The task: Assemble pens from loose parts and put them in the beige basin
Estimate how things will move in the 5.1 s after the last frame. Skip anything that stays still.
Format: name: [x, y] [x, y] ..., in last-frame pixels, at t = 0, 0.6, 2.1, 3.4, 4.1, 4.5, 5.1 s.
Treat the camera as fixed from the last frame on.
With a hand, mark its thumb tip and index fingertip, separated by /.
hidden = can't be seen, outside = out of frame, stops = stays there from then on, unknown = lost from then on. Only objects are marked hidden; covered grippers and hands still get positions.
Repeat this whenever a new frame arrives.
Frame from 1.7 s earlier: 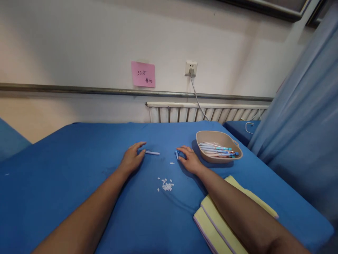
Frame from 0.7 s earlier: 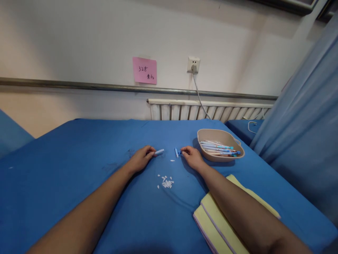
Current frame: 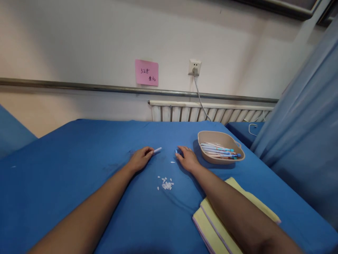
light blue pen barrel: [156, 151] [162, 163] [161, 162] [162, 163] [161, 162] [156, 164] [157, 165]
blue upper pen section: [176, 152] hidden [181, 152] [176, 156] [174, 158] [171, 161] [171, 162]
left hand: [154, 152]/[155, 153] [162, 166]/[163, 166] [160, 164]/[162, 164] [161, 166]/[163, 165] [159, 164]/[161, 164] [159, 166]/[160, 164] [160, 163]/[158, 168]
right hand: [176, 154]/[177, 147] [169, 169]/[165, 165] [180, 150]/[179, 146] [178, 151]/[180, 151] [172, 159]/[172, 157] [172, 161]/[171, 161] [169, 163]/[168, 163]

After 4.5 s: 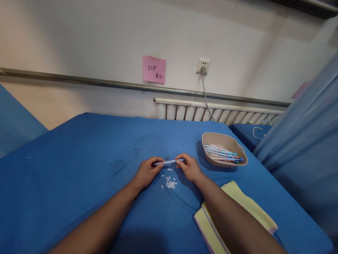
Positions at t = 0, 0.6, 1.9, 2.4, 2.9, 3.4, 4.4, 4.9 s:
light blue pen barrel: [162, 163] [163, 164] [159, 156] [161, 160] stops
blue upper pen section: [176, 161] [176, 162] [164, 148] [168, 153] [173, 157] [173, 159] [170, 153] [171, 155]
small white pen plunger: [170, 169] [170, 169] [170, 169] [171, 164] [179, 155] [179, 157] [176, 150] [178, 152]
left hand: [165, 165]/[165, 163] [166, 163]/[163, 167] [162, 159]/[159, 159] [164, 162]/[161, 162] stops
right hand: [176, 161]/[175, 161] [174, 163]/[172, 163] [175, 164]/[174, 163] [173, 163]/[173, 163] [181, 155]/[179, 156] [182, 156]/[180, 157] [182, 164]/[187, 165] [180, 167]/[180, 160]

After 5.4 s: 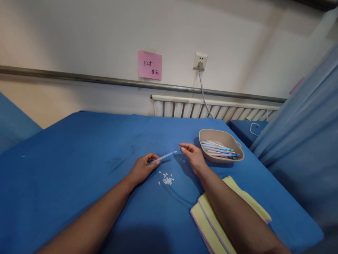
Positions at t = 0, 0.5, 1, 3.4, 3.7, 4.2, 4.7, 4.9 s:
left hand: [161, 162]/[160, 162] [161, 163]/[160, 162] [161, 162]/[161, 164] [183, 151]/[181, 148] [155, 153]/[155, 145] [131, 128]/[51, 92] [126, 120]/[56, 81] [127, 121]/[56, 82]

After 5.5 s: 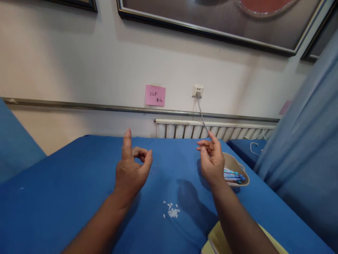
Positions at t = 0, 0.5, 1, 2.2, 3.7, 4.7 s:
beige basin: [231, 171] [224, 168] [179, 163] [168, 159] [217, 161] [219, 160]
bunch of pastel pens: [232, 176] [223, 172] [177, 167] [161, 184] [164, 194] [164, 194]
pale blue pen grip section: hidden hidden hidden hidden [165, 161] [163, 169]
left hand: [151, 154]/[127, 131] [162, 181]/[159, 168] [155, 176]/[154, 170] [147, 168]/[151, 162] [162, 162]/[163, 158] [162, 167]/[162, 170]
right hand: [206, 150]/[213, 134] [238, 170]/[238, 172] [196, 165]/[195, 164] [163, 182]/[167, 170] [223, 174]/[223, 173] [169, 170]/[170, 174]

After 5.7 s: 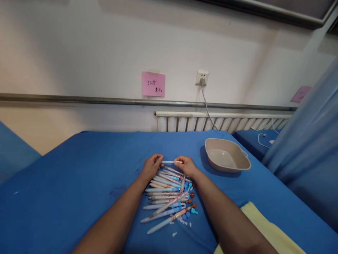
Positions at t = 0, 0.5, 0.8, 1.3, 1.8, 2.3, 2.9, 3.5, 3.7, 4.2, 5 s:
pale blue pen grip section: [166, 162] [159, 159] [157, 156] [155, 157] [166, 161] stops
orange pen top with refill: [178, 162] [185, 158] [189, 156] [179, 158] [179, 157] [175, 157] stops
left hand: [164, 159]/[164, 157] [159, 157]/[160, 154] [157, 156]/[156, 151] [152, 155]/[152, 153] [161, 161]/[161, 157] [165, 163]/[166, 159] [166, 161]/[166, 167] [166, 161]/[166, 156] [166, 162]/[167, 158] [161, 157]/[163, 159] [157, 158]/[157, 158]
right hand: [175, 163]/[175, 164] [181, 160]/[181, 161] [184, 158]/[185, 159] [179, 160]/[179, 161] [178, 162]/[179, 159] [176, 169]/[174, 168] [175, 166]/[173, 165] [174, 167]/[172, 165] [174, 166]/[173, 164] [176, 165]/[174, 164] [181, 166]/[179, 165]

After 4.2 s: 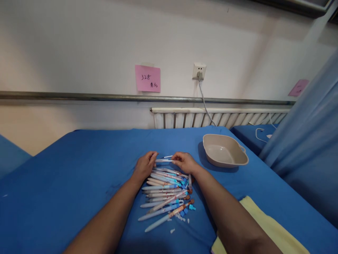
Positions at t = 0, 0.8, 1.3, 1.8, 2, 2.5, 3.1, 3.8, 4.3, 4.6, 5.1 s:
white pen refill: [167, 162] [169, 162] [169, 164] [170, 162] [171, 162] [173, 163] [176, 160] [172, 161] stops
pale pink pen: [190, 181] [190, 181] [190, 181] [190, 181] [190, 181] [190, 181] [190, 181] [190, 166] [178, 150] [179, 152] [171, 155]
left hand: [158, 155]/[159, 156] [154, 156]/[154, 156] [159, 158]/[158, 158] [161, 158]/[159, 156] [159, 157]/[157, 155] [156, 158]/[154, 155] [158, 161]/[156, 156] [156, 158]/[156, 153] [165, 161]/[162, 154] [171, 168]/[170, 158] [160, 156]/[162, 161]
right hand: [173, 163]/[171, 162] [178, 163]/[177, 162] [176, 164]/[174, 160] [172, 165]/[173, 164] [175, 164]/[176, 165] [177, 164]/[176, 161] [182, 157]/[184, 157] [188, 164]/[189, 160] [176, 149]/[176, 149] [177, 150]/[177, 151] [177, 151]/[178, 155]

